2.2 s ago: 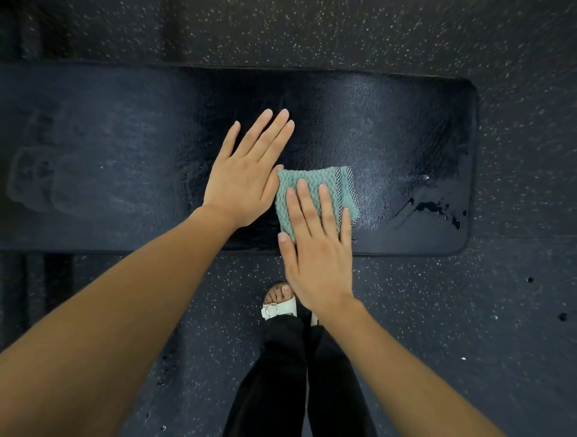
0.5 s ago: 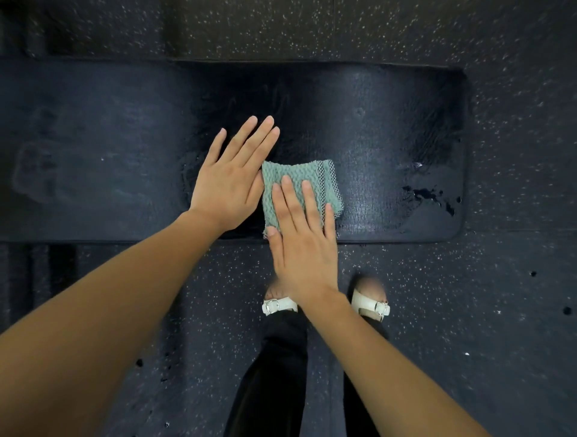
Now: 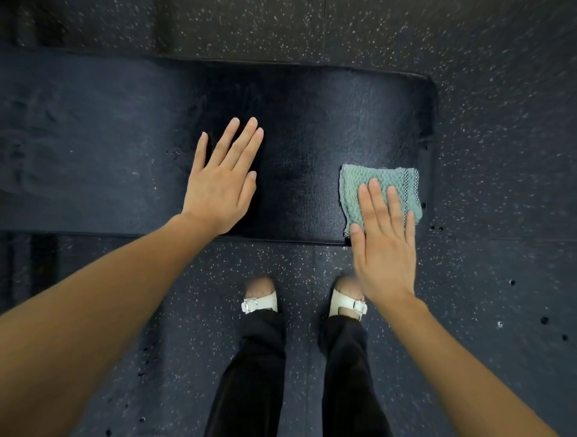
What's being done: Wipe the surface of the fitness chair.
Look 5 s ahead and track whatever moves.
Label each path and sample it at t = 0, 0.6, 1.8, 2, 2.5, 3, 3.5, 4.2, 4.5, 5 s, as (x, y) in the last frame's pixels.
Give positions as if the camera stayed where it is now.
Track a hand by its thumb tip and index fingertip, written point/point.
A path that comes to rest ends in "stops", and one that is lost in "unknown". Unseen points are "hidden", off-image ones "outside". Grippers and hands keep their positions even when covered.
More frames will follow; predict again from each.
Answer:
green cleaning cloth: (380, 198) (348, 179) (405, 150) (409, 110) (408, 174) (412, 88) (415, 162) (411, 131) (418, 177) (424, 189)
left hand: (250, 169)/(255, 129) (273, 170)/(275, 129) (323, 165)/(323, 123) (323, 164)/(323, 122) (330, 161)/(333, 120) (331, 161)/(334, 119) (332, 160)/(334, 120) (335, 160)/(334, 118) (374, 170)/(366, 129) (380, 162)/(376, 123)
right hand: (359, 222)/(367, 186) (337, 208)/(333, 171) (393, 173)/(391, 137) (397, 132)/(398, 96) (391, 203)/(395, 167) (400, 112)/(404, 74) (400, 188)/(405, 151) (392, 150)/(397, 109) (408, 195)/(414, 155) (416, 199)/(430, 165)

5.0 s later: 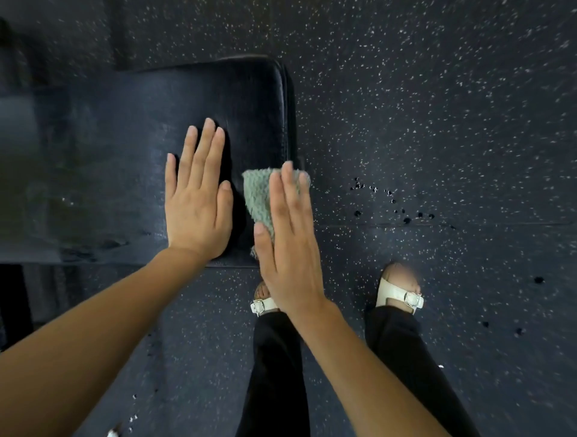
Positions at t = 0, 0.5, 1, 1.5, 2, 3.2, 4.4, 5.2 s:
green cleaning cloth: (274, 204) (282, 167) (277, 132) (282, 163) (276, 104) (242, 88) (147, 107) (153, 127)
left hand: (222, 176)/(213, 128) (224, 175)/(215, 128) (226, 176)/(216, 128) (225, 177)/(218, 129) (225, 178)/(217, 131) (200, 167)/(176, 128) (171, 169)/(138, 185) (230, 135)/(207, 172)
right hand: (263, 216)/(282, 172) (271, 185)/(296, 139) (274, 136)/(297, 95) (273, 179)/(293, 132) (273, 108)/(294, 67) (227, 118)/(200, 79) (170, 104)/(150, 137) (189, 123)/(178, 166)

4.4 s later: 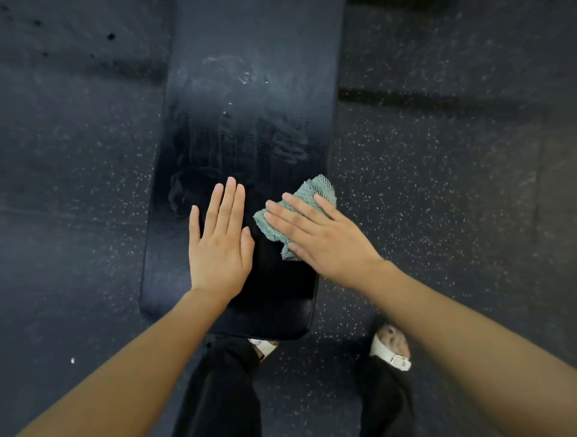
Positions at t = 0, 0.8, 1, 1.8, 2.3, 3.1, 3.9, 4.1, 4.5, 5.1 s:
green cleaning cloth: (297, 214) (276, 221) (274, 198) (267, 226) (297, 242) (306, 260) (311, 296) (315, 276) (310, 285) (312, 266)
left hand: (241, 226)/(234, 187) (257, 288)/(233, 258) (258, 294)/(234, 263) (270, 292)/(234, 271) (290, 304)/(255, 283) (304, 317)/(279, 294) (312, 325)/(295, 337) (309, 324)/(297, 336) (305, 328)/(298, 335) (304, 331)/(298, 333)
right hand: (293, 239)/(274, 209) (272, 256)/(241, 234) (271, 228)/(240, 210) (275, 257)/(237, 258) (306, 266)/(269, 269) (311, 270)/(280, 266) (300, 298)/(318, 315) (305, 272)/(320, 294) (297, 289)/(316, 309) (301, 262)/(319, 283)

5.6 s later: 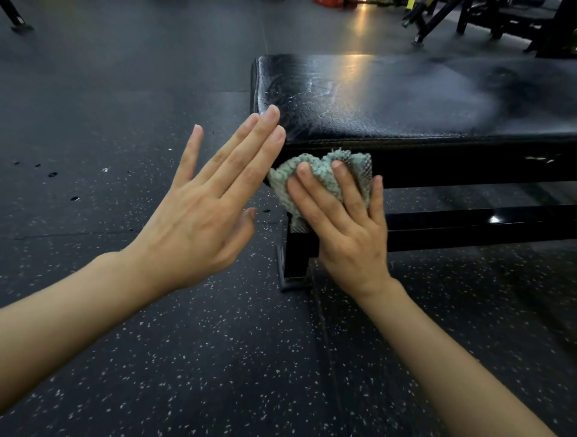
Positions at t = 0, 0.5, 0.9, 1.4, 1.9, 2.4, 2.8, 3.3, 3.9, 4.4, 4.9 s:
green cleaning cloth: (322, 186) (319, 172) (350, 182) (315, 174) (397, 173) (328, 170) (388, 166) (448, 169) (427, 155) (501, 151) (481, 155)
left hand: (245, 206)/(272, 123) (247, 207)/(270, 123) (245, 202)/(273, 118) (232, 195)/(269, 113) (245, 194)/(278, 112) (244, 200)/(275, 113) (260, 201)/(296, 118) (312, 199)/(342, 124) (329, 199)/(373, 126) (330, 199)/(374, 127) (334, 197)/(376, 125)
right hand: (324, 200)/(303, 171) (298, 194)/(298, 149) (357, 201)/(327, 175) (301, 193)/(258, 170) (378, 191)/(372, 146) (326, 195)/(300, 165) (353, 191)/(356, 146) (419, 189)/(449, 145) (391, 180)/(412, 137) (452, 171)/(487, 127) (448, 176)/(491, 130)

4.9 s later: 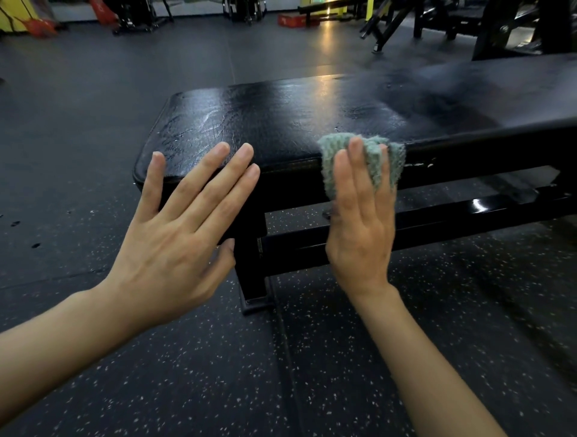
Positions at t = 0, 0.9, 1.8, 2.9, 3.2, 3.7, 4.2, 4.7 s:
green cleaning cloth: (362, 169) (386, 167) (408, 164) (476, 154) (378, 169) (478, 157) (384, 171) (460, 165)
left hand: (228, 225)/(246, 156) (266, 221)/(292, 149) (294, 218)/(330, 147) (300, 216)/(336, 148) (305, 219)/(340, 146) (310, 216)/(348, 146) (329, 212)/(363, 141) (322, 213)/(360, 142)
right hand: (346, 189)/(355, 146) (371, 190)/(379, 149) (397, 188)/(409, 146) (447, 183)/(476, 138) (353, 202)/(367, 158) (450, 189)/(481, 139) (351, 204)/(373, 161) (422, 200)/(460, 154)

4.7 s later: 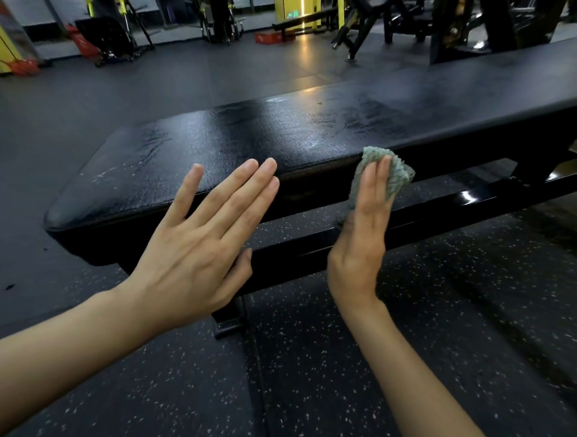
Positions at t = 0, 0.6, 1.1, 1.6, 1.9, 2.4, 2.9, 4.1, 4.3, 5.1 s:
green cleaning cloth: (380, 177) (340, 189) (332, 178) (390, 167) (441, 150) (397, 165) (482, 141) (412, 162) (428, 159) (453, 157)
left hand: (244, 239)/(268, 168) (235, 237)/(254, 167) (247, 235)/(267, 164) (278, 227)/(301, 159) (296, 224)/(324, 156) (316, 223)/(345, 152) (327, 219)/(353, 151) (369, 212)/(377, 146) (368, 215)/(377, 148) (386, 210)/(392, 143)
right hand: (355, 213)/(375, 168) (335, 219)/(333, 175) (309, 215)/(316, 170) (377, 197)/(391, 153) (411, 183)/(439, 140) (386, 195)/(400, 151) (450, 176)/(481, 133) (387, 196)/(403, 157) (411, 193)/(430, 147) (434, 196)/(455, 143)

